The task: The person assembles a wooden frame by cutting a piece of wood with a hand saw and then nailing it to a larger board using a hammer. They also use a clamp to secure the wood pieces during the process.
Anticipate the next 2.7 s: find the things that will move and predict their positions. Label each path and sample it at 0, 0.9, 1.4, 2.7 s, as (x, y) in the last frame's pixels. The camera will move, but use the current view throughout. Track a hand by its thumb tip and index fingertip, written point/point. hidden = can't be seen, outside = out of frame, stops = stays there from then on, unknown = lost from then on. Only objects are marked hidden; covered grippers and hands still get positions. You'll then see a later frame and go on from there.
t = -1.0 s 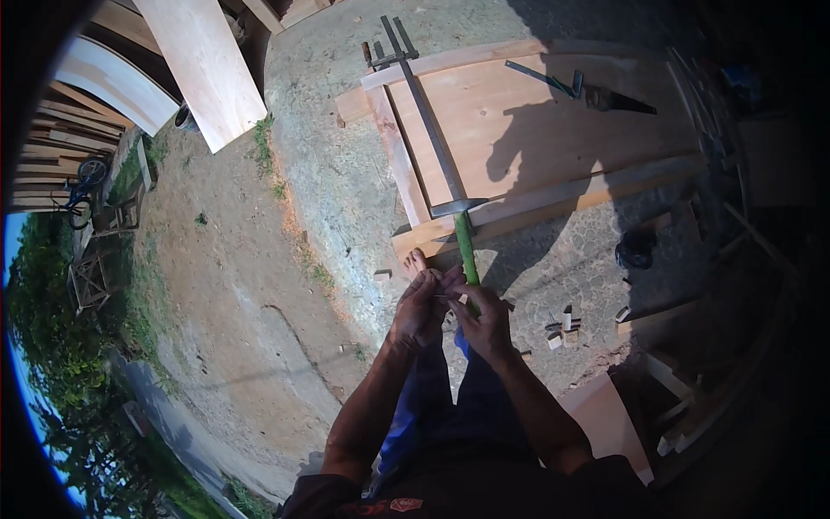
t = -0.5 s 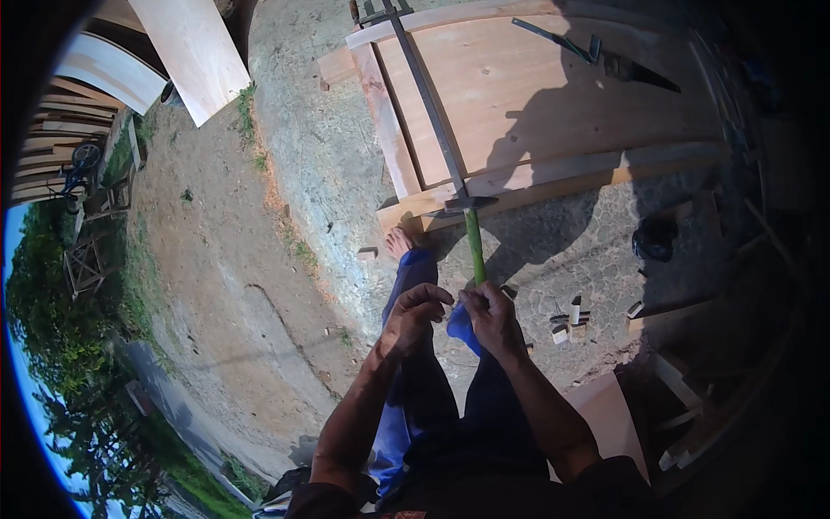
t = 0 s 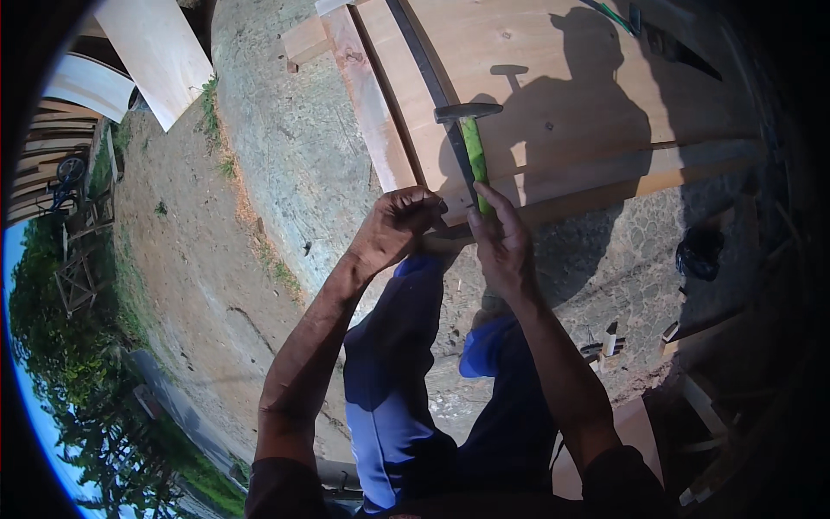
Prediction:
hammer with green handle: (473, 145) (456, 181) (453, 183) (456, 176)
small metal nail: (441, 221) (424, 191) (423, 196) hidden
left hand: (440, 215)/(445, 215) (425, 191)/(424, 187) (423, 192)/(424, 192) (423, 193)/(376, 163)

